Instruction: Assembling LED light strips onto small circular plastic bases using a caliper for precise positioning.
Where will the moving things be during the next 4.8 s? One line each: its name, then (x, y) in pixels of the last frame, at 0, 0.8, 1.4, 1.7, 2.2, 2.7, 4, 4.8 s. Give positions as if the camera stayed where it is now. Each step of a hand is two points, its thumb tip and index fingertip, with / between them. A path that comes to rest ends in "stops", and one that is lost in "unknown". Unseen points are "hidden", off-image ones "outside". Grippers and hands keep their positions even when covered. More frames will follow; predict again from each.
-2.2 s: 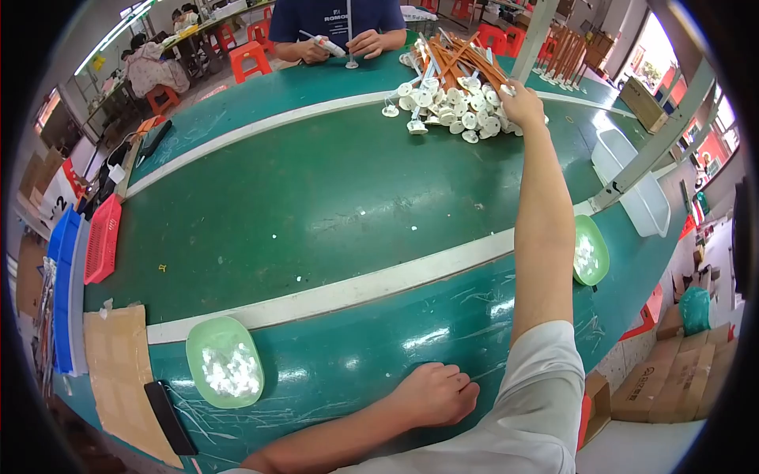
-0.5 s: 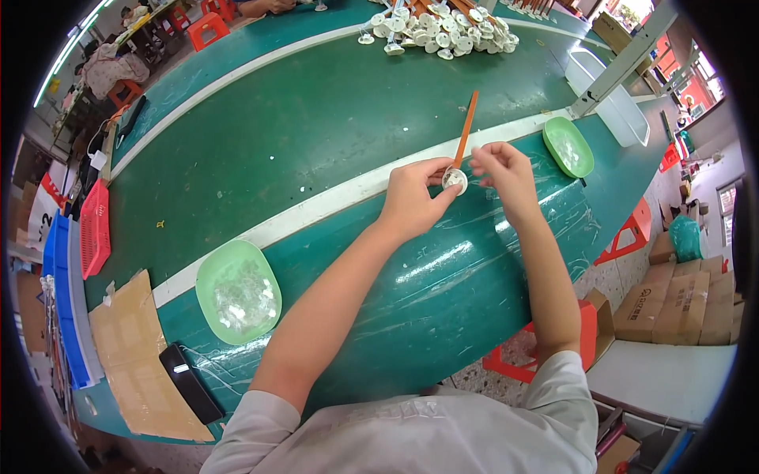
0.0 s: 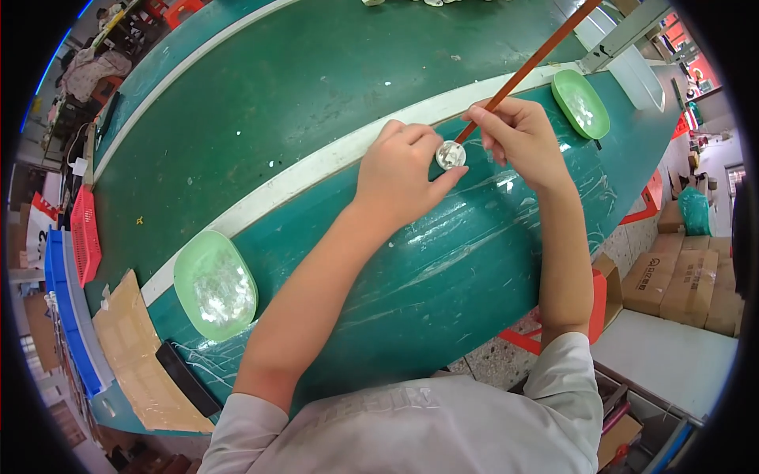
LED strip with round white base: (522, 73) (516, 94) (514, 100) (516, 110) (523, 112) (511, 103) (485, 111) (489, 110)
left hand: (452, 171)/(438, 146) (435, 170)/(441, 126) (437, 170)/(439, 124) (435, 173)/(435, 140) (436, 174)/(435, 147) stops
right hand: (472, 109)/(468, 125) (453, 132)/(456, 127) (455, 132)/(449, 134) (465, 131)/(461, 138) (468, 128)/(461, 140) (463, 126)/(457, 132) (455, 147)/(458, 141) (459, 148)/(459, 141)

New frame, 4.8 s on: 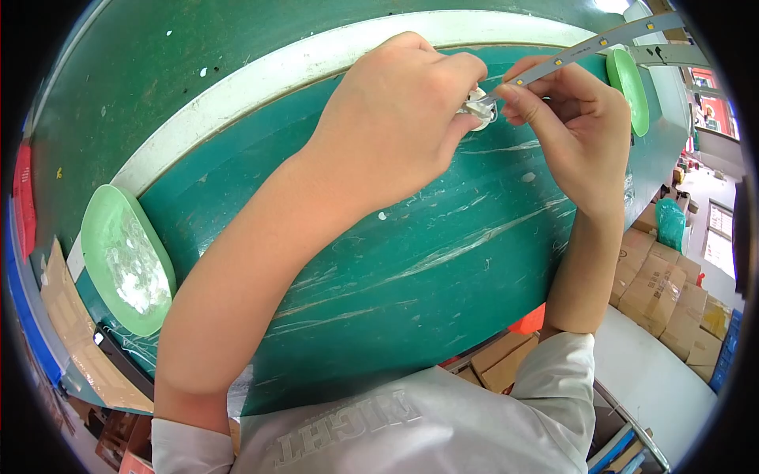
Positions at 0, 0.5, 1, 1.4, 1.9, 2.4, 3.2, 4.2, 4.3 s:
LED strip with round white base: (569, 56) (577, 76) (586, 89) (561, 117) (648, 69) (699, 146) hidden hidden hidden
left hand: (456, 117)/(469, 83) (459, 115)/(466, 84) (459, 116)/(465, 83) (461, 116)/(467, 82) (464, 120)/(466, 85) (464, 117)/(467, 84) (485, 113)/(466, 103) (521, 187)/(534, 169) (514, 190)/(529, 172)
right hand: (508, 89)/(509, 79) (509, 90)/(507, 76) (508, 92)/(505, 87) (497, 99)/(501, 95) (510, 97)/(516, 83) (515, 87)/(517, 86) unknown

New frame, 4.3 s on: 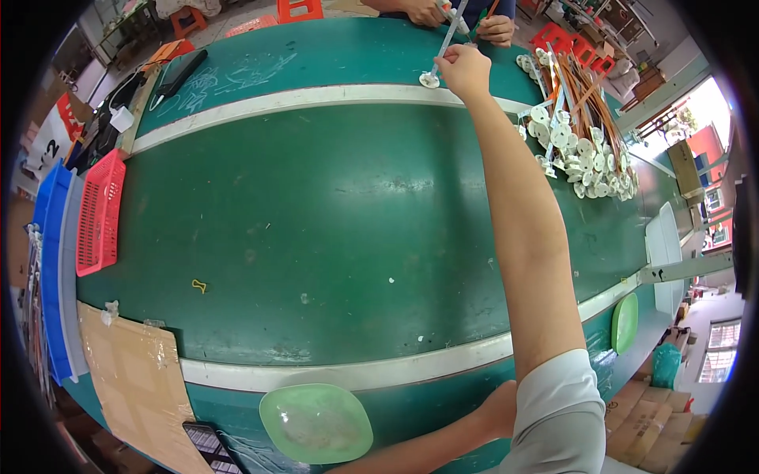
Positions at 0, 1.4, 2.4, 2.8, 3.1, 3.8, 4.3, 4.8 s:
bundle of orange LED strips with white bases: hidden (600, 134) (651, 160) (669, 213) (671, 276) (499, 308) (463, 383) (459, 382)
green bowl of small clear parts: (315, 423) (315, 423) (315, 423) (315, 423) (315, 423) (310, 420) (310, 378) (283, 389)
left hand: (534, 399)/(545, 388) (517, 410)/(513, 410) (531, 400)/(515, 405) (540, 384)/(524, 389) (564, 414)/(534, 420) (381, 445)/(382, 433) (356, 418)/(365, 377) (308, 430)/(328, 428)
right hand: (434, 58)/(441, 56) (593, 126)/(606, 125) (643, 149)/(646, 146) (666, 174)/(674, 176) (671, 232)/(676, 223) (489, 291)/(497, 272) (496, 358)/(501, 329) (507, 262)/(502, 254)

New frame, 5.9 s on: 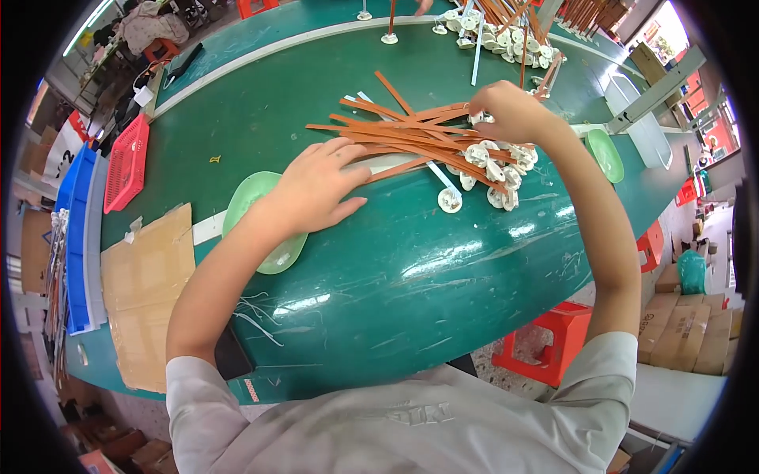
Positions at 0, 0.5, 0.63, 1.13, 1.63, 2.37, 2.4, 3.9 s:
LED strip with round white base: hidden (553, 124) (598, 110) (559, 255) (451, 220) (448, 216) (445, 217) (426, 254)
left hand: (359, 201)/(365, 175) (262, 289)/(260, 274) (283, 280)/(282, 266) (505, 260)/(507, 242) (407, 242)/(399, 226) (404, 253)/(399, 224) (403, 252)/(399, 225) (403, 266)/(418, 244)
right hand: (484, 119)/(474, 112) (546, 104)/(543, 95) (592, 96)/(594, 87) (585, 195)/(572, 156) (401, 229)/(397, 220) (425, 222)/(419, 214) (427, 220)/(421, 212) (437, 240)/(429, 226)

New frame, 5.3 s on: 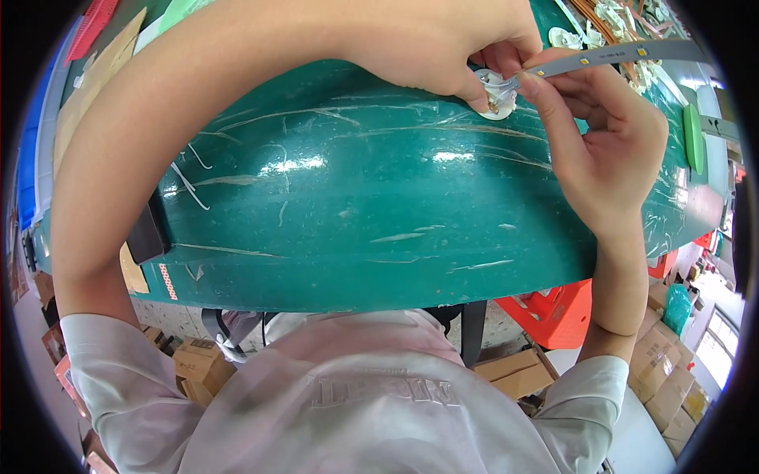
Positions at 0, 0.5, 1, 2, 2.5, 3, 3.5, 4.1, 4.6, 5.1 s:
LED strip with round white base: hidden hidden hidden hidden hidden hidden outside outside (601, 62) (562, 38)
left hand: (483, 104)/(509, 78) (479, 102)/(502, 75) (475, 64)/(571, 9) (100, 156)/(84, 118) (72, 171)/(53, 136) (133, 220)/(93, 164) (293, 199)/(297, 153) (519, 102)/(517, 40) (430, 123)/(460, 55) (424, 102)/(444, 64)
right hand: (534, 84)/(535, 64) (535, 81)/(536, 69) (520, 83)/(522, 76) unknown

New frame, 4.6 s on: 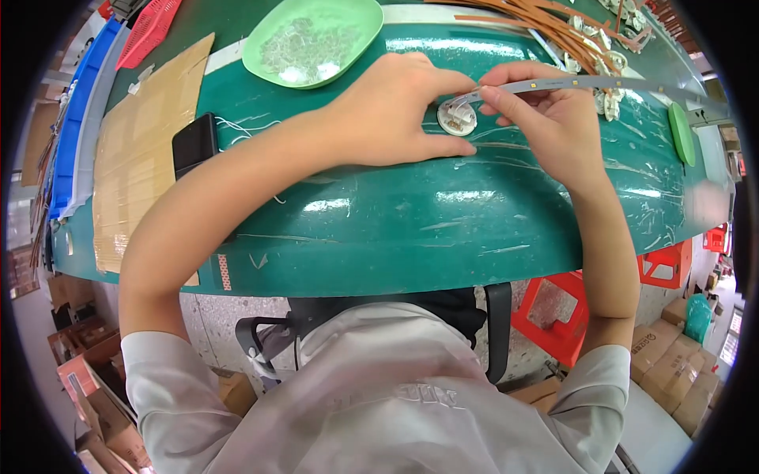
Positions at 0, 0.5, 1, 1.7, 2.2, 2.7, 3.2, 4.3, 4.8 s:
LED strip with round white base: (569, 83) (541, 72) (517, 67) (510, 71) (493, 84) (484, 83) (469, 87) (484, 85) (488, 85)
left hand: (456, 146)/(474, 94) (451, 130)/(464, 102) (454, 133)/(461, 108) (453, 131)/(467, 105) (453, 128)/(462, 102) (449, 126)/(459, 102) (451, 129)/(455, 106) (455, 129)/(462, 103) (453, 127)/(462, 103)
right hand: (485, 91)/(484, 86) (493, 101)/(494, 83) (489, 96)/(489, 83) (488, 99)/(485, 85) (477, 102)/(483, 99) (469, 104)/(473, 99) (463, 92)/(470, 88) (471, 94)/(476, 97) (474, 102)/(475, 97)

